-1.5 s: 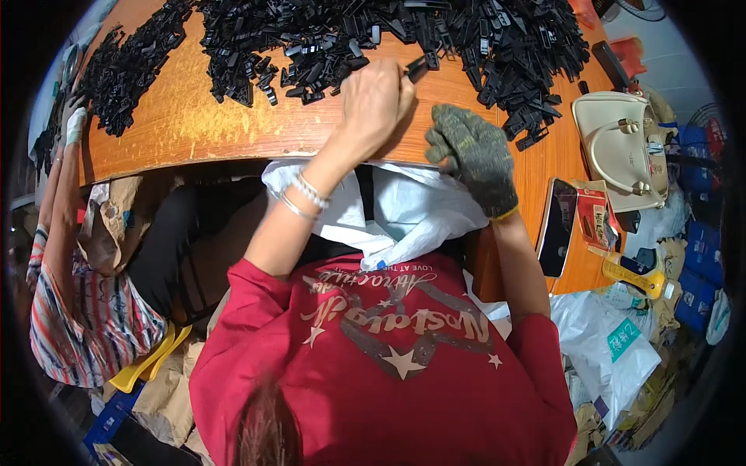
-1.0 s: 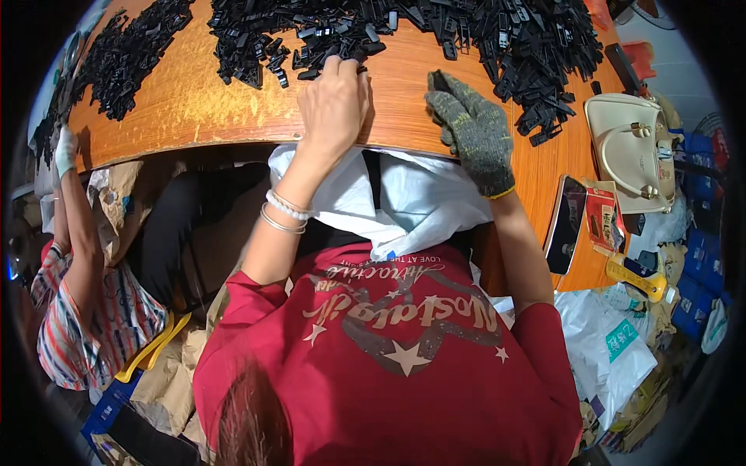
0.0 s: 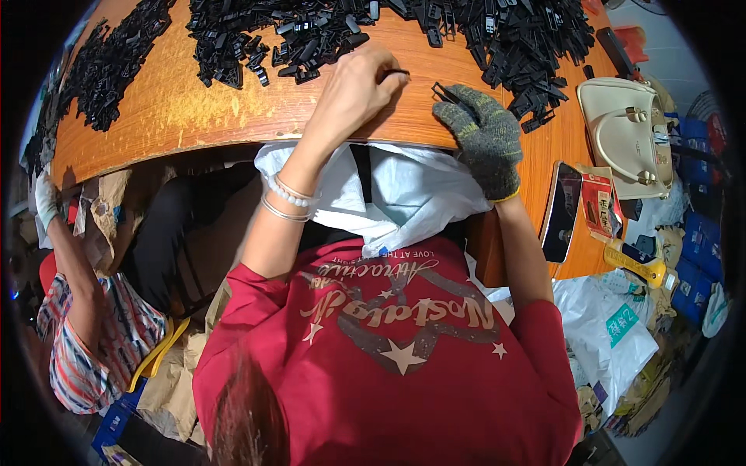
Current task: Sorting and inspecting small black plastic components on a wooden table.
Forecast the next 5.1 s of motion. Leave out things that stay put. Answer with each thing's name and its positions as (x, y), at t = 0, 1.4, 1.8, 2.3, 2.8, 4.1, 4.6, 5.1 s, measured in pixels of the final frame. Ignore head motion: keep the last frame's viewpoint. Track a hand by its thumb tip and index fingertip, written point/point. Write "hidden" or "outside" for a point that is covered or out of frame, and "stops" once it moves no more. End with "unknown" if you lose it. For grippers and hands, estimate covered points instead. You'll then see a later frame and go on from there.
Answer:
black plastic clip with wire loop: (445, 94) hidden (442, 94) (448, 122) hidden hidden hidden hidden
small black plastic lever: (395, 73) (414, 96) (407, 93) (424, 120) hidden hidden hidden hidden
black plastic clip with wire loop: hidden hidden hidden hidden hidden (467, 84) (461, 87) (444, 86)
left hand: (407, 76)/(394, 71) (411, 102)/(408, 92) (410, 91)/(403, 78) (428, 111)/(411, 107) (444, 39)/(419, 43) (358, 33)/(349, 29) (400, 71)/(397, 65) (400, 80)/(400, 66)
right hand: (455, 127)/(443, 106) (426, 97)/(437, 91) (440, 111)/(438, 89) (444, 143)/(433, 125) (435, 187)/(430, 161) (456, 115)/(450, 89) (455, 120)/(449, 92) (447, 101)/(446, 83)

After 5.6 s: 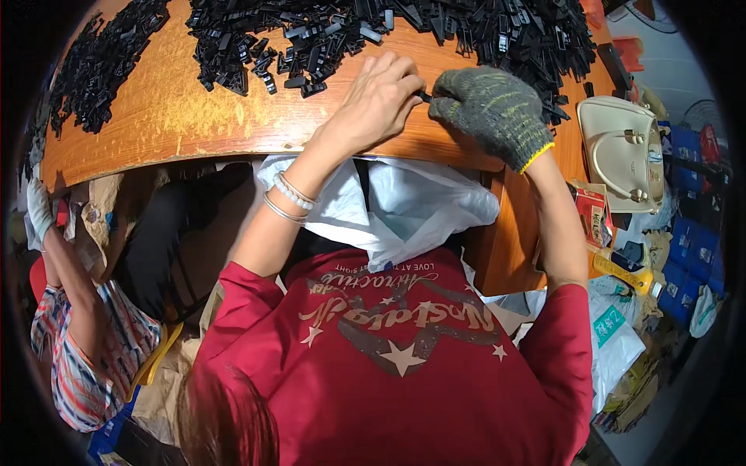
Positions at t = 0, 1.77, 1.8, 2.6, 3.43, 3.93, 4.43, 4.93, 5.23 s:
black plastic clip with wire loop: (438, 99) (480, 129) (478, 132) hidden hidden hidden hidden hidden hidden
small black plastic lever: (421, 94) (437, 106) (444, 115) hidden hidden hidden hidden hidden hidden
small black plastic lever: hidden (394, 87) (394, 87) (394, 87) (394, 87) (400, 90) (417, 102) (425, 114) (430, 115)
left hand: (417, 99)/(418, 87) (432, 98)/(454, 108) (432, 101)/(456, 112) (475, 83)/(490, 67) (438, 130)/(448, 115) (412, 96)/(394, 82) (415, 105)/(409, 94) (420, 105)/(415, 101) (421, 112)/(418, 104)
right hand: (438, 106)/(449, 88) (474, 137)/(472, 113) (473, 139)/(471, 113) (463, 195)/(452, 179) (456, 150)/(448, 123) (460, 145)/(452, 122) (458, 140)/(450, 122) (449, 134)/(450, 111) (446, 129)/(447, 113)

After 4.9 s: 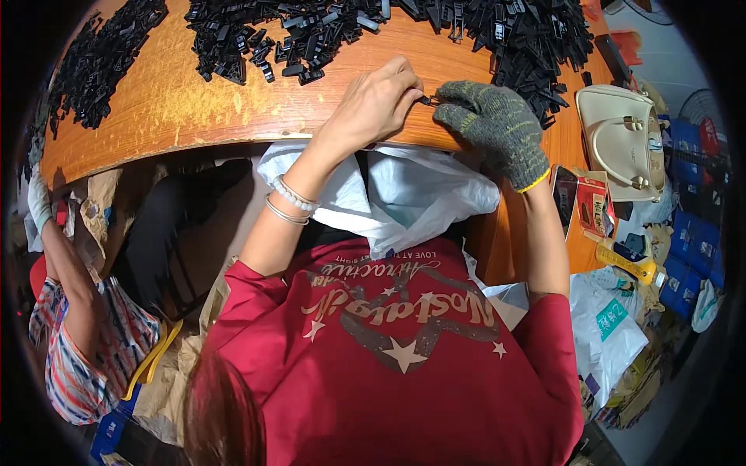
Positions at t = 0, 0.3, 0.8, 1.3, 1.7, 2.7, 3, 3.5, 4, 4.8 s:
small black plastic lever: (423, 100) (428, 102) (424, 100) (428, 113) (433, 134) hidden hidden hidden hidden hidden
black plastic clip with wire loop: (443, 101) (448, 105) (458, 112) (467, 120) (454, 137) hidden hidden hidden hidden hidden
black plastic clip with wire loop: hidden hidden hidden hidden hidden (459, 79) (451, 82) (446, 95) (435, 102) (445, 106)
left hand: (418, 92)/(413, 88) (419, 99)/(416, 91) (419, 106)/(415, 96) (425, 112)/(422, 110) (436, 128)/(420, 126) (449, 82)/(434, 97) (394, 49)/(393, 42) (407, 95)/(403, 85) (409, 105)/(406, 95) (408, 103)/(405, 96)
right hand: (448, 120)/(448, 98) (444, 115)/(445, 100) (438, 104)/(445, 99) (459, 143)/(442, 125) (444, 156)/(437, 128) (463, 125)/(456, 105) (455, 104)/(444, 91) (455, 119)/(445, 99) (440, 116)/(439, 102) (441, 123)/(437, 102)

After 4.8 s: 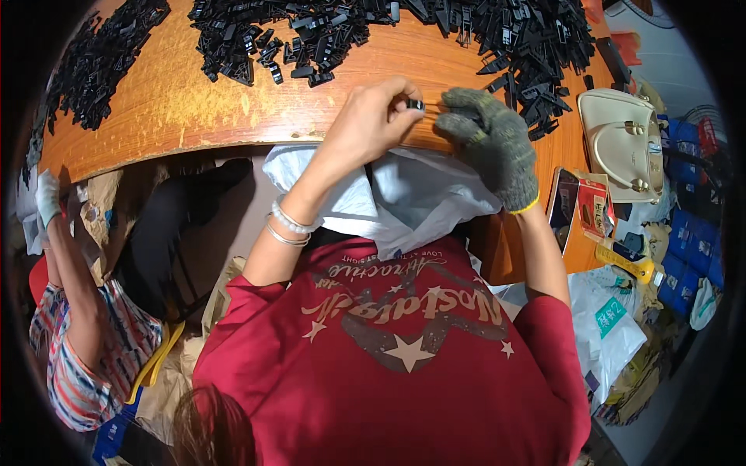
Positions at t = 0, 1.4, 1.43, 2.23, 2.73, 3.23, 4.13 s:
black plastic clip with wire loop: (452, 111) (407, 219) (407, 219) hidden hidden hidden hidden
black plastic clip with wire loop: hidden (450, 83) (448, 84) (446, 111) (444, 108) (452, 105) (460, 108)
left hand: (415, 106)/(412, 100) (433, 97)/(410, 94) (431, 99)/(408, 96) (417, 80)/(397, 71) (409, 73)/(402, 45) (437, 79)/(419, 60) (432, 109)/(431, 97)
right hand: (448, 127)/(444, 106) (429, 197)/(421, 169) (433, 192)/(425, 167) (451, 141)/(445, 121) (453, 135)/(442, 119) (456, 130)/(450, 114) (461, 125)/(455, 107)

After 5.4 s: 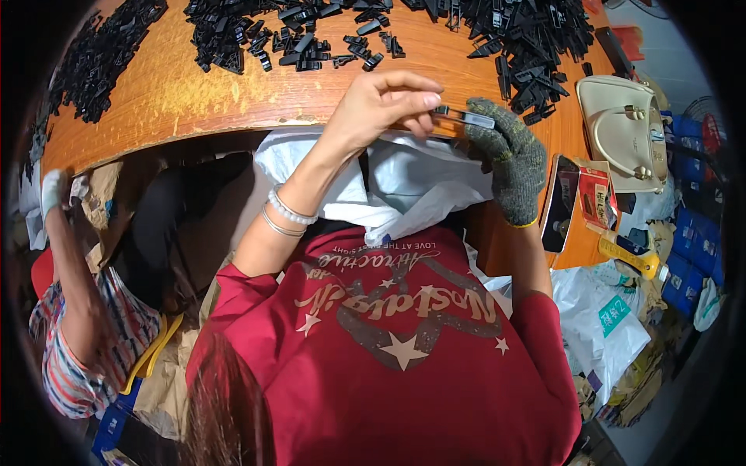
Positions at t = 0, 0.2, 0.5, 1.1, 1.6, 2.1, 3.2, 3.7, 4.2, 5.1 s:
black plastic clip with wire loop: (477, 120) (461, 126) (411, 168) hidden hidden hidden hidden hidden hidden hidden
small black plastic lever: (441, 111) (441, 129) hidden hidden hidden hidden hidden hidden hidden hidden
black plastic clip with wire loop: hidden hidden hidden (480, 114) (440, 106) (433, 93) (437, 98) (444, 97) (451, 98) (463, 117)
small black plastic lever: hidden hidden hidden hidden (412, 77) (404, 91) (408, 93) (402, 85) hidden hidden
left hand: (433, 97)/(438, 93) (443, 114)/(441, 119) (458, 87)/(433, 84) (448, 111)/(441, 104) (394, 87)/(390, 80) (399, 91)/(396, 82) (403, 98)/(400, 87) (401, 93)/(391, 83) (424, 104)/(417, 98) (415, 116)/(420, 108)
right hand: (476, 141)/(465, 116) (467, 146)/(460, 112) (456, 173)/(448, 140) (496, 113)/(477, 104) (459, 132)/(450, 113) (443, 110)/(435, 92) (439, 112)/(438, 90) (444, 123)/(436, 101) (448, 127)/(435, 101) (454, 136)/(441, 108)

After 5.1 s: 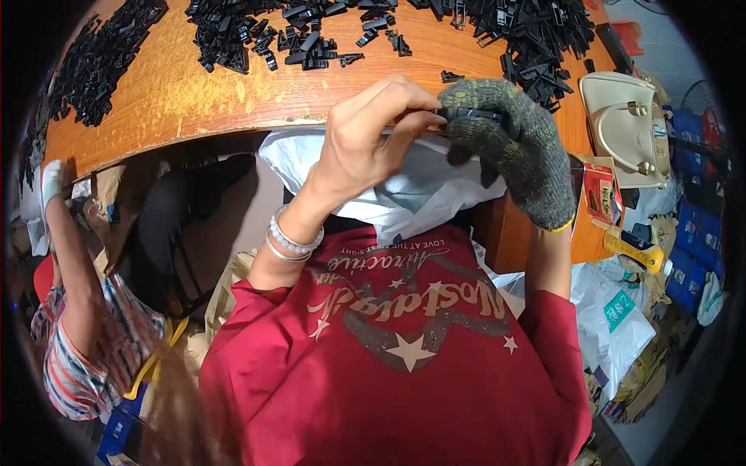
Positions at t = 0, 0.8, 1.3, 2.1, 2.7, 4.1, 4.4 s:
black plastic clip with wire loop: (473, 114) hidden hidden (436, 92) hidden (456, 125) (460, 134)
small black plastic lever: hidden (407, 85) (407, 85) (411, 89) (409, 89) (428, 119) (432, 126)
left hand: (425, 113)/(430, 105) (405, 141)/(412, 132) (410, 137)/(416, 121) (410, 94)/(404, 82) (412, 98)/(406, 85) (436, 97)/(419, 115) (432, 98)/(408, 121)
right hand: (465, 134)/(450, 105) (452, 164)/(438, 120) (453, 148)/(443, 115) (445, 100)/(440, 80) (434, 100)/(435, 87) (446, 144)/(436, 124) (448, 146)/(439, 123)

